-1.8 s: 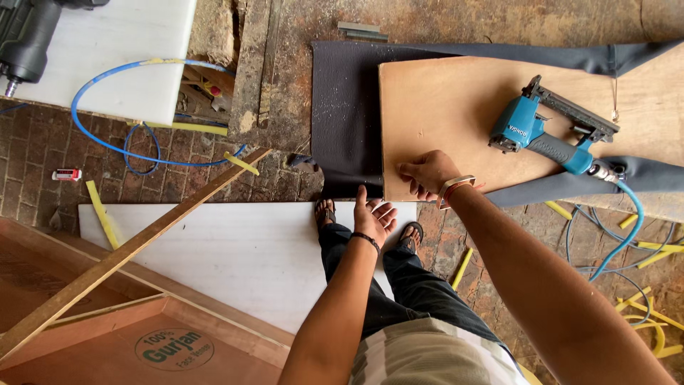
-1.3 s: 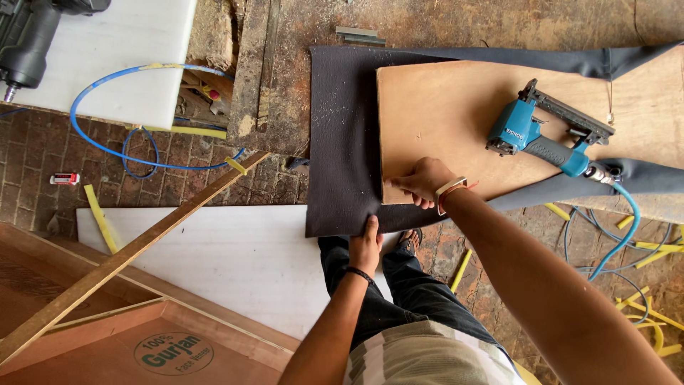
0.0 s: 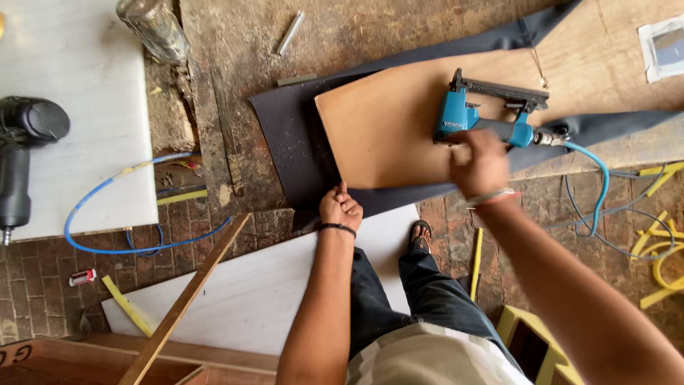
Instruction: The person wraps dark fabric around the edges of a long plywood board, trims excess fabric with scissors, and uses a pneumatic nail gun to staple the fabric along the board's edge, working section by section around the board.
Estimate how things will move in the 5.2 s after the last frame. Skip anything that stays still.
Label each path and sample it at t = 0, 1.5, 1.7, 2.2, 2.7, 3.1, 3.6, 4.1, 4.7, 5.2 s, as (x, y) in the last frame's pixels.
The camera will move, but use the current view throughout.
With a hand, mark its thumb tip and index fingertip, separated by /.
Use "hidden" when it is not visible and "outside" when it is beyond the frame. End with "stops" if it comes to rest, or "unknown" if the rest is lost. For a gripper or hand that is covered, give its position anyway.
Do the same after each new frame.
blue pneumatic staple gun: (486, 115) (372, 213) (420, 168) (353, 72) (335, 68) (340, 66) (304, 64) (296, 88) (439, 167) (482, 118)
long dark fabric sheet: (297, 144) (278, 147) (279, 138) (287, 145) (288, 126) (295, 144) (296, 156) (296, 166) (291, 171) (297, 165)
left hand: (340, 186)/(343, 184) (315, 191)/(315, 185) (299, 165)/(310, 171) (257, 67)/(266, 47) (254, 16)/(260, 18) (268, 67)/(264, 71) (262, 97)/(257, 99) (257, 110)/(259, 113) (269, 113)/(278, 113) (253, 173)/(256, 161)
right hand: (451, 149)/(452, 137) (350, 236)/(368, 232) (403, 192)/(420, 167) (344, 86)/(360, 80) (318, 59)/(329, 51) (320, 60)/(332, 55) (271, 62)/(286, 69) (267, 93)/(283, 101) (408, 173)/(427, 177) (481, 150)/(498, 101)

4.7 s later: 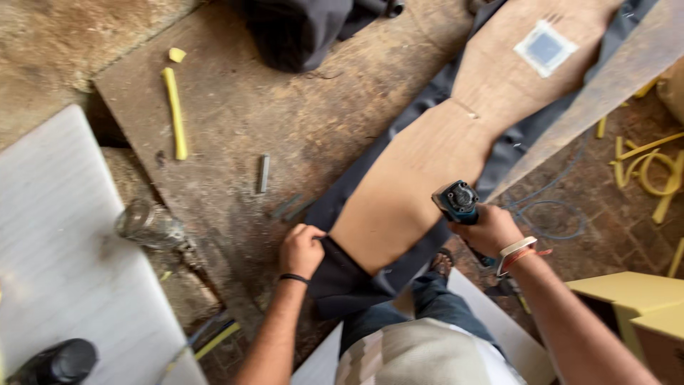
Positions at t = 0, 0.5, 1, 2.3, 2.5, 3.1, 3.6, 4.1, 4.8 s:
blue pneumatic staple gun: (462, 209) (466, 156) (452, 170) (452, 170) (452, 170) (459, 171) (452, 131) (436, 130) (436, 130)
large metal scissors: outside outside outside outside outside outside outside outside (393, 213)
long dark fabric sheet: (337, 273) (336, 264) (322, 268) (322, 268) (322, 268) (322, 268) (322, 268) (322, 268) (313, 253)
left hand: (313, 238)/(320, 234) (319, 293)/(316, 282) (261, 303)/(249, 300) (349, 247)/(357, 237) (420, 223)/(426, 209) (480, 177)/(488, 154) (463, 99)/(462, 95) (420, 140)/(413, 137) (342, 290)/(335, 275)
right hand: (451, 228)/(465, 223) (487, 182)/(477, 144) (393, 219)/(389, 205) (505, 236)/(504, 227) (554, 219)/(550, 212) (543, 155)/(538, 149) outside outside (419, 240)/(416, 236)

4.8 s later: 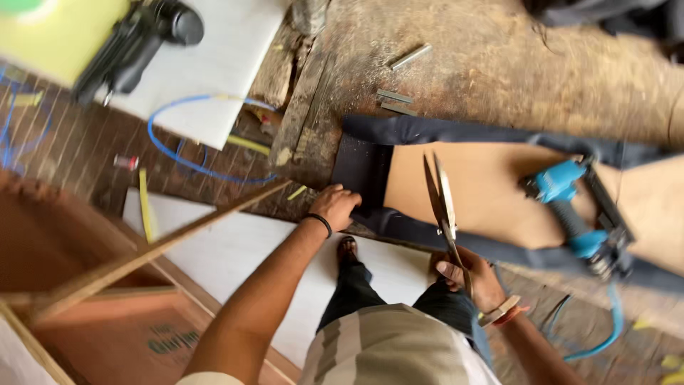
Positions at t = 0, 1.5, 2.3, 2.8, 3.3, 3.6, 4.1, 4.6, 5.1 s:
large metal scissors: (447, 227) (354, 219) (368, 168) (361, 165) (410, 220) (406, 184) (399, 172) (450, 148) (415, 120)
long dark fabric sheet: (361, 173) (352, 186) (374, 169) (371, 171) (369, 182) (373, 189) (373, 188) (377, 176) (374, 159)
dark fabric strip: hidden hidden (348, 205) (339, 202) (328, 227) (322, 243) (311, 269) stops
left hand: (347, 217)/(356, 203) (316, 224)/(312, 217) (304, 235)/(303, 225) (275, 249)/(277, 238) (361, 170)/(369, 149) (387, 136)/(392, 133) (375, 139)/(384, 137) (384, 107)/(389, 107) (384, 92)/(388, 90)
right hand: (443, 259)/(445, 255) (336, 234)/(340, 253) (351, 178)/(359, 200) (341, 173)/(353, 190) (421, 246)/(414, 271) (415, 203)/(408, 222) (393, 192)/(398, 212) (462, 184)/(488, 176) (425, 146)/(442, 133)

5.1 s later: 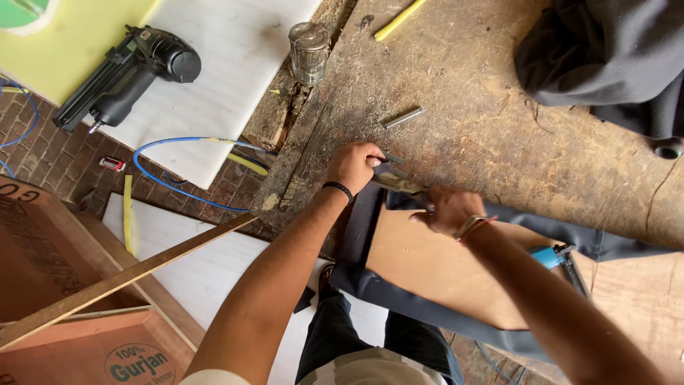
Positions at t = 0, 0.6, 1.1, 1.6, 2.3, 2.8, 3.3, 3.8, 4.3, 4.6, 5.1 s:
blue pneumatic staple gun: (556, 262) (556, 262) (556, 262) (556, 262) (556, 262) (556, 262) (556, 262) (556, 262) (556, 262) (556, 262) (550, 337)
large metal scissors: (406, 187) (433, 237) (394, 229) (392, 226) (385, 233) (387, 306) (351, 342) outside outside outside outside
long dark fabric sheet: (360, 227) (360, 211) (354, 215) (356, 214) (355, 211) (363, 217) (361, 231) (353, 248) stops
small dark fabric scrap: (379, 167) (302, 200) (302, 200) (302, 200) (302, 200) (302, 200) (302, 200) (302, 200) (302, 200) hidden hidden
small dark fabric scrap: hidden hidden hidden hidden hidden (343, 283) (345, 307) (412, 355) outside outside hidden
left hand: (377, 158)/(381, 157) (361, 276)/(358, 245) (350, 265)/(347, 264) (350, 263)/(346, 262) (345, 265)/(341, 260) (346, 276)/(344, 271) (349, 309)/(350, 301) (416, 354)/(412, 344) outside outside outside
right hand: (412, 218)/(431, 205) (470, 239)/(461, 221) (425, 220)/(420, 204) (421, 214)/(416, 198) (412, 218)/(407, 208) (418, 322)/(421, 302) (356, 366)/(376, 354) outside outside outside outside

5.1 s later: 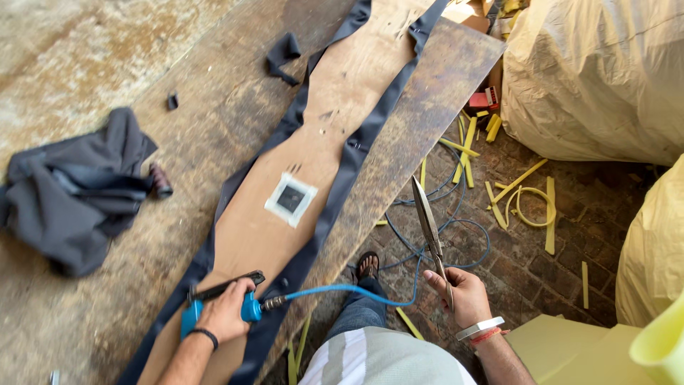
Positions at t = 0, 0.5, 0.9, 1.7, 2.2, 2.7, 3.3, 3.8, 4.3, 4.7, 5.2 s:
blue pneumatic staple gun: (219, 306) (340, 137) (378, 74) outside outside outside (326, 92) (364, 65) (353, 84) stops
large metal scissors: (432, 237) (465, 142) (551, 83) (524, 14) outside (441, 16) (322, 22) (325, 28) stops
long dark fabric sheet: (337, 198) (337, 198) (337, 198) (337, 198) (337, 198) (337, 198) (337, 198) (337, 198) (439, 19) (445, 9) (443, 16)
left hand: (245, 314)/(249, 288) (362, 146)/(364, 126) (390, 89)/(392, 80) (424, 37)/(406, 13) (406, 64)/(399, 53) (395, 99)/(374, 93) (330, 141)/(339, 160) (374, 100)/(379, 106) (438, 37)/(434, 39) (470, 26)/(465, 27) (438, 35)/(430, 37)
right hand: (427, 275)/(437, 292) (456, 174)/(461, 191) (543, 113)/(547, 128) (524, 37)/(532, 49) outside/(525, 7) (464, 22)/(468, 28) (341, 29)/(342, 29) (479, 7)/(485, 2) (461, 31)/(457, 41) (480, 13)/(469, 22) (486, 19)/(480, 20)

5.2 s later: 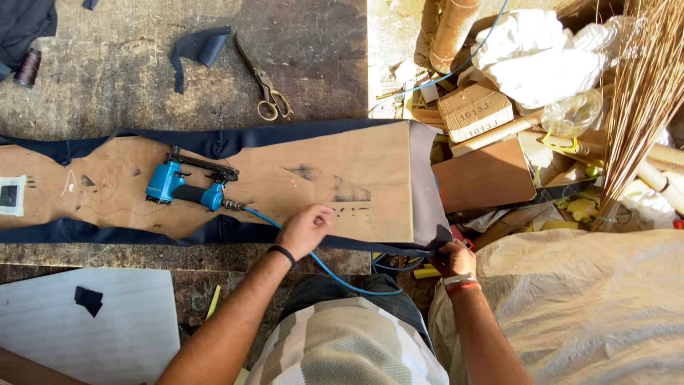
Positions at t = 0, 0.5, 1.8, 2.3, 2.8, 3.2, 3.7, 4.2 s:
blue pneumatic staple gun: (189, 183) (189, 192) (174, 184) (174, 184) (180, 184) (294, 249) (409, 175) (414, 178)
long dark fabric sheet: (427, 187) (421, 155) (403, 158) (397, 159) (348, 149) (321, 155) (319, 151) (316, 148)
left hand: (327, 224)/(328, 214) (252, 208)/(236, 187) (402, 148)/(406, 159) (406, 164)/(409, 153) (406, 161)/(407, 145) (406, 167)/(408, 155) (405, 166)/(400, 152) (404, 161)/(400, 150)
right hand: (444, 247)/(442, 239) (447, 229)/(453, 226) (422, 145)/(418, 149) (285, 209)/(287, 200) (187, 212)/(176, 184) (284, 255)/(284, 216) (405, 201)/(414, 198) (415, 202)/(426, 203)

